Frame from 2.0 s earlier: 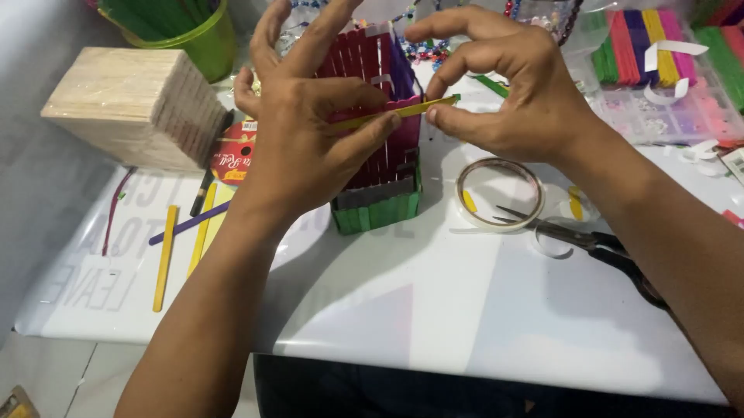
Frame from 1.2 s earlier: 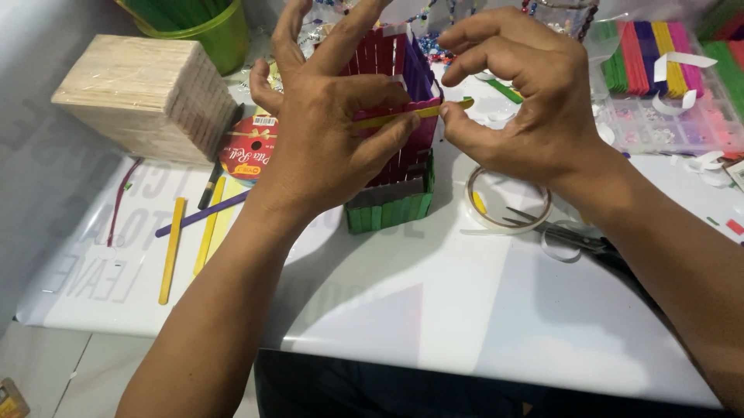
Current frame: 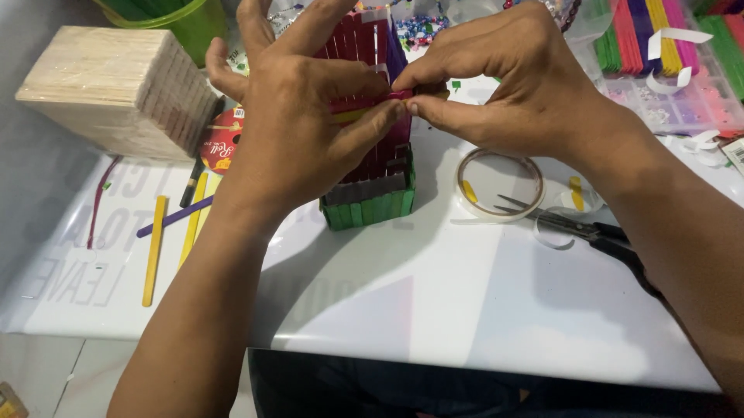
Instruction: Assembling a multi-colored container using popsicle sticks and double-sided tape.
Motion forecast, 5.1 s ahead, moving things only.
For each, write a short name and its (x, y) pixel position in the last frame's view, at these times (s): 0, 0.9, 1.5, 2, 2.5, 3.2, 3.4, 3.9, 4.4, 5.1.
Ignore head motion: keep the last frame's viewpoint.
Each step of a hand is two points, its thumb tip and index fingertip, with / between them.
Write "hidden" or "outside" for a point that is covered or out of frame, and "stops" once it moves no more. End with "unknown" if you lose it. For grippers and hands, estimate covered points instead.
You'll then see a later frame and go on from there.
yellow popsicle stick: (370, 111) (382, 111) (388, 105) (387, 105) (383, 109) (385, 111) stops
black-handled scissors: (593, 232) (593, 232) (593, 232) (605, 240) (644, 264) (501, 235) (480, 218) (479, 223) (475, 230) (471, 238)
left hand: (408, 103)/(389, 111) (409, 113)/(394, 100) (408, 107)/(396, 95) (395, 107)/(385, 94) (395, 109)/(388, 97) (392, 119)/(390, 103) (395, 115)/(389, 111) (396, 117)/(393, 113) (402, 116)/(384, 126) (402, 118)/(385, 124)
right hand: (395, 99)/(395, 93) (414, 87)/(399, 96) (435, 94)/(414, 25) (643, 276)/(625, 234) (705, 298)/(666, 268) (563, 303)/(483, 295) (513, 268)/(468, 267) (496, 274)/(469, 263) (492, 281)/(466, 269) (485, 289)/(458, 278)

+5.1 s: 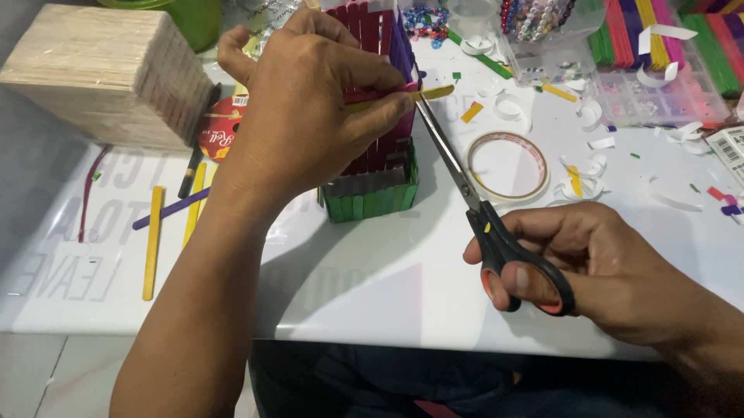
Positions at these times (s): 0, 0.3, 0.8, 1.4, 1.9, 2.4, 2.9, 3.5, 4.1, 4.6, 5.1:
black-handled scissors: (485, 221) (483, 216) (481, 218) (468, 225) (517, 211) (477, 222) (476, 223) (474, 224) (476, 222) (474, 221) (469, 224)
right hand: (499, 271)/(466, 263) (498, 267)/(465, 259) (494, 271)/(465, 255) (474, 279)/(456, 261) (510, 276)/(489, 246) (479, 281)/(464, 261) (476, 276)/(462, 264) (475, 274)/(460, 264) (481, 273)/(460, 262) (480, 267)/(458, 260) (467, 279)/(450, 261)

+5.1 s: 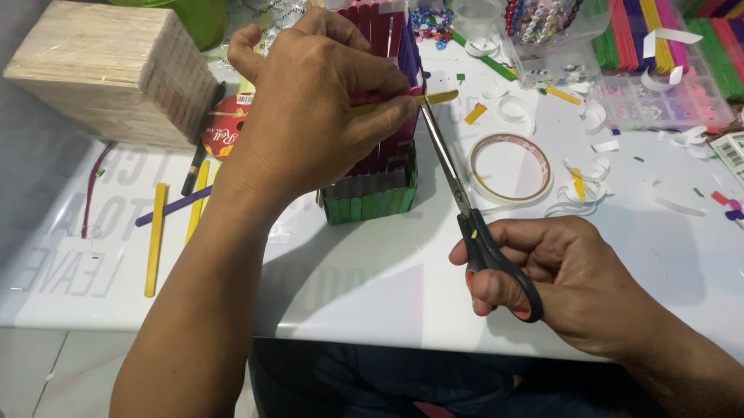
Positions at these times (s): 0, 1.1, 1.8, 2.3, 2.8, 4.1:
yellow popsicle stick: (403, 101) (403, 105) (397, 103) (396, 106) (456, 171) outside
black-handled scissors: (472, 225) (466, 238) (494, 35) (461, 38) (498, 66) (500, 73)
left hand: (417, 105)/(402, 108) (409, 106)/(410, 103) (408, 105)/(398, 107) (415, 108)/(404, 104) (454, 160)/(456, 159) outside/(469, 17)
right hand: (470, 280)/(452, 262) (450, 300)/(452, 272) (461, 111)/(477, 54) (444, 105)/(458, 47) (500, 163)/(499, 96) (497, 175)/(458, 109)

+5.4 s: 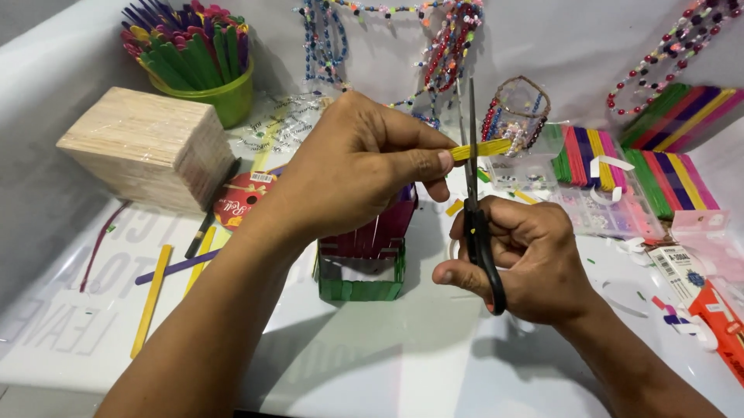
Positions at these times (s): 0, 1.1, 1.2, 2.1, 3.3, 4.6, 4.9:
yellow popsicle stick: (459, 153) (440, 133) (436, 120) (491, 188) (483, 168) (465, 163) (464, 163)
black-handled scissors: (474, 215) (531, 174) (541, 191) (536, 235) (559, 260) stops
roll of double-sided tape: (471, 258) (471, 258) (471, 258) (471, 258) (481, 258) (526, 253) (552, 258)
left hand: (450, 159)/(454, 182) (445, 141)/(470, 117) (431, 114)/(453, 107) (480, 194)/(520, 172) (489, 169)/(494, 155) (498, 213)/(464, 194) (524, 190)/(464, 190)
right hand: (435, 275)/(457, 243) (498, 239)/(532, 199) (511, 242)/(556, 210) (536, 280)/(567, 234) (515, 296)/(489, 262) (501, 235)/(502, 199) (516, 224)/(516, 213)

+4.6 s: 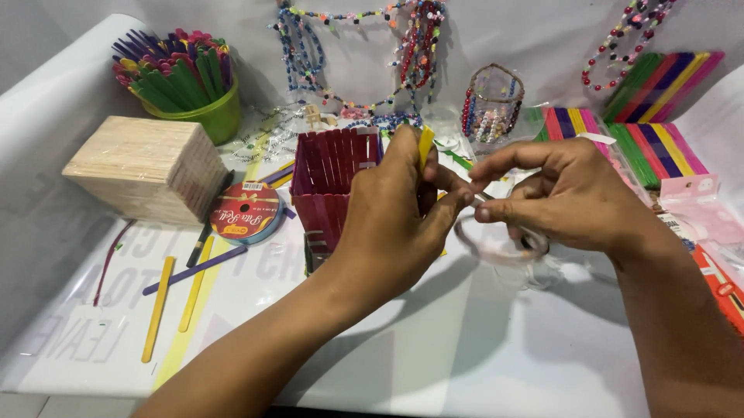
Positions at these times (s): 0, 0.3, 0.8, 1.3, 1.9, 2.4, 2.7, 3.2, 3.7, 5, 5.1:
yellow popsicle stick: (424, 151) (417, 151) (443, 167) (478, 197) (476, 209) (479, 217) (475, 215) (482, 200) (489, 182) (455, 158) (453, 153)
roll of double-sided tape: (500, 232) (525, 234) (524, 251) (508, 253) (505, 266) (510, 266) (500, 260) (518, 234) (520, 237) (521, 226) (523, 232)
left hand: (463, 196)/(425, 180) (475, 170)/(420, 176) (449, 145)/(476, 142) (474, 186)/(479, 169) (470, 191)/(485, 167) (482, 203)/(488, 183) (482, 202)/(492, 170) (498, 196)/(491, 163) (468, 163)/(466, 158) (411, 120)/(422, 116) (405, 120)/(420, 111)
right hand: (476, 218)/(474, 184) (489, 205)/(488, 196) (501, 192)/(496, 192) (493, 190)/(498, 200) (489, 198)/(492, 214) (486, 200)/(489, 204) (481, 195)/(490, 207) (483, 177)/(506, 190) (474, 205)/(496, 174) (495, 205)/(497, 194) (498, 197)/(494, 198)

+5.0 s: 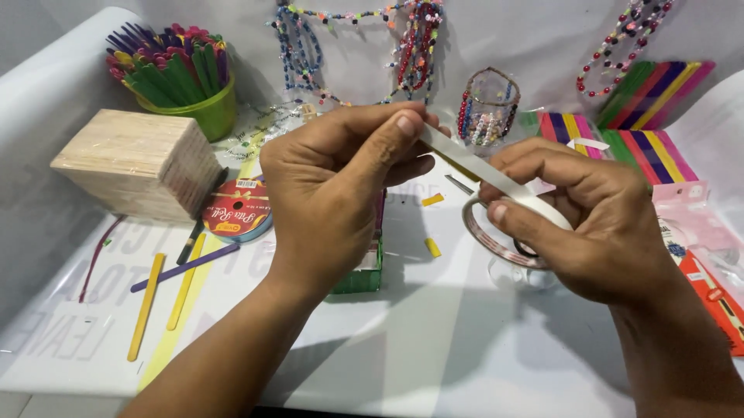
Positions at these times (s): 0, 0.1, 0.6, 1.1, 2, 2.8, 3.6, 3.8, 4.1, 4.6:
yellow popsicle stick: (451, 160) (449, 156) (449, 152) (450, 154) (447, 174) (480, 288) (480, 282) (481, 266) (485, 259) (492, 259)
roll of double-sided tape: (516, 230) (518, 236) (513, 233) (509, 233) (545, 247) (548, 267) (547, 278) (551, 271) (553, 268) (545, 263)
left hand: (407, 121)/(419, 117) (401, 120)/(416, 112) (396, 118)/(410, 111) (401, 128)/(414, 121) (399, 126)/(431, 132) (478, 293)/(470, 312) (471, 283)/(473, 301) (477, 268)/(460, 286) (478, 258)/(462, 275) (491, 264)/(471, 279)
right hand: (490, 208)/(492, 197) (493, 201)/(489, 202) (497, 180)/(490, 192) (497, 172)/(495, 190) (524, 208)/(532, 222) (493, 292)/(491, 304) (495, 281)/(493, 288) (503, 275)/(508, 276) (507, 268)/(511, 267) (501, 259)/(500, 254)

